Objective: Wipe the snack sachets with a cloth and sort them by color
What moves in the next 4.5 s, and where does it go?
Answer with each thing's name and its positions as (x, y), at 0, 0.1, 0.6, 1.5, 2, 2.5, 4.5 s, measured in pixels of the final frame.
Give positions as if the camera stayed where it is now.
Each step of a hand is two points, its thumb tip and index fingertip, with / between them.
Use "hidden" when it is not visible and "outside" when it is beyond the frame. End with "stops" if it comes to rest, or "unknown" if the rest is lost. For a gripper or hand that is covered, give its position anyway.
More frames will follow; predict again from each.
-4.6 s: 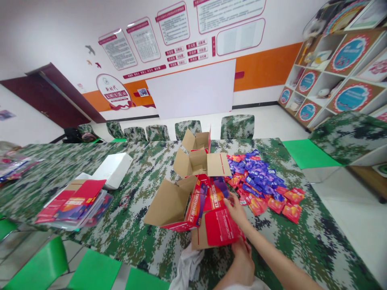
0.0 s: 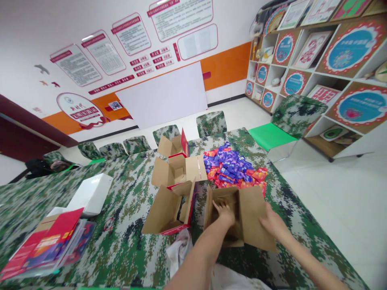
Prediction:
red cardboard box: (235, 217) (235, 217) (229, 217) (230, 222) (225, 224) (225, 221) (203, 134)
left hand: (235, 215)/(229, 202) (236, 211)/(230, 198) (233, 211)/(229, 197) (226, 214)/(221, 202) (225, 213)/(220, 202) (227, 215)/(219, 202) (201, 143)/(201, 143)
right hand: (263, 216)/(262, 203) (265, 216)/(262, 204) (247, 205)/(243, 189) (247, 206)/(251, 195) (236, 214)/(242, 203) (237, 218)/(243, 207) (203, 140)/(204, 141)

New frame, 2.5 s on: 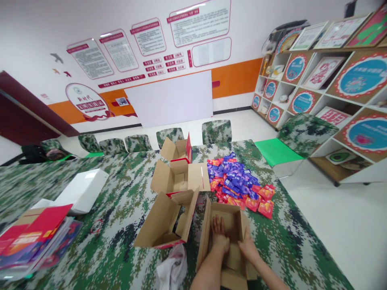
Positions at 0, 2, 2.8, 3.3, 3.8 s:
red cardboard box: (225, 240) (209, 141) hidden hidden (204, 150)
left hand: (229, 235)/(222, 218) (207, 151)/(207, 150) unknown
right hand: (241, 240)/(248, 227) (210, 147)/(210, 148) (216, 165)/(218, 164) (219, 172)/(220, 172) (227, 187)/(226, 186)

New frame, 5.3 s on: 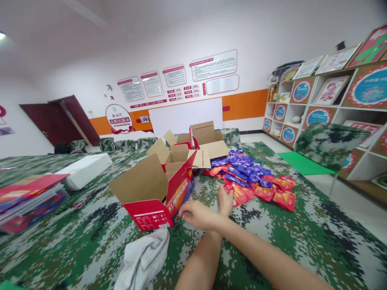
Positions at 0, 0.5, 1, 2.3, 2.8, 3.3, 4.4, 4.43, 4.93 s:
white cloth: (145, 257) (142, 260) (135, 272) outside (186, 284) (214, 239) (238, 244) (238, 244) (235, 236)
red snack sachet: hidden hidden (226, 198) (227, 197) (231, 198) hidden (237, 210) (238, 210) (248, 212)
right hand: (188, 215)/(181, 216) (159, 250)/(154, 237) (200, 224)/(193, 220) (232, 203)/(231, 199) (236, 207)/(236, 202) unknown

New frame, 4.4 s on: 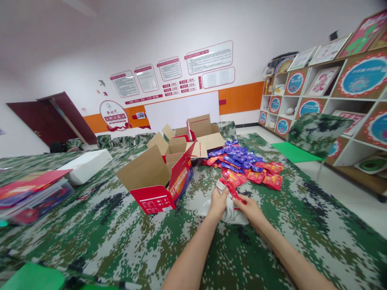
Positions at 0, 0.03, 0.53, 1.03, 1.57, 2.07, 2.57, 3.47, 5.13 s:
white cloth: (229, 209) (229, 209) (226, 202) (220, 205) (224, 211) (224, 213) (205, 195) (198, 195) (210, 205)
red snack sachet: (230, 188) (230, 189) (239, 190) (235, 196) (234, 205) (237, 204) (246, 202) (207, 177) (195, 175)
red snack sachet: (233, 179) (233, 179) (233, 179) (233, 179) (233, 179) (233, 179) (233, 179) (233, 179) (237, 199)
left hand: (229, 188)/(228, 184) (229, 188)/(228, 184) (223, 185)/(228, 181) (208, 181)/(214, 179) (226, 189)/(223, 182) (221, 195)/(227, 185) (191, 181)/(186, 174) (188, 179)/(186, 174) (234, 193)/(234, 182)
right hand: (235, 199)/(232, 197) (235, 200)/(232, 197) (241, 200)/(238, 192) (238, 203)/(232, 191) (234, 206)/(233, 194) (243, 205)/(238, 196) (252, 204)/(251, 195) (211, 181)/(211, 178) (229, 199)/(226, 189)

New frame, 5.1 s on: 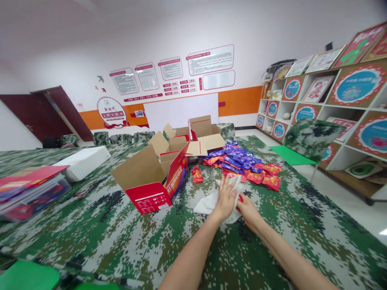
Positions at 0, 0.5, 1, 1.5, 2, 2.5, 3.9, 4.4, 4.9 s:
white cloth: (216, 202) (225, 208) (222, 206) (217, 206) hidden hidden (224, 205) (221, 200) (225, 200)
red snack sachet: (240, 197) (234, 188) (243, 186) (224, 170) (209, 173) (197, 175) (200, 176) stops
red snack sachet: (238, 177) (238, 177) (238, 177) (238, 177) (238, 177) (238, 177) (240, 183) (242, 199) (237, 182)
left hand: (237, 192)/(237, 181) (224, 184)/(231, 182) (237, 193)/(235, 185) (230, 194)/(226, 187) unknown
right hand: (232, 197)/(229, 188) (236, 192)/(232, 187) (244, 187)/(242, 182) (225, 169)/(223, 167) unknown

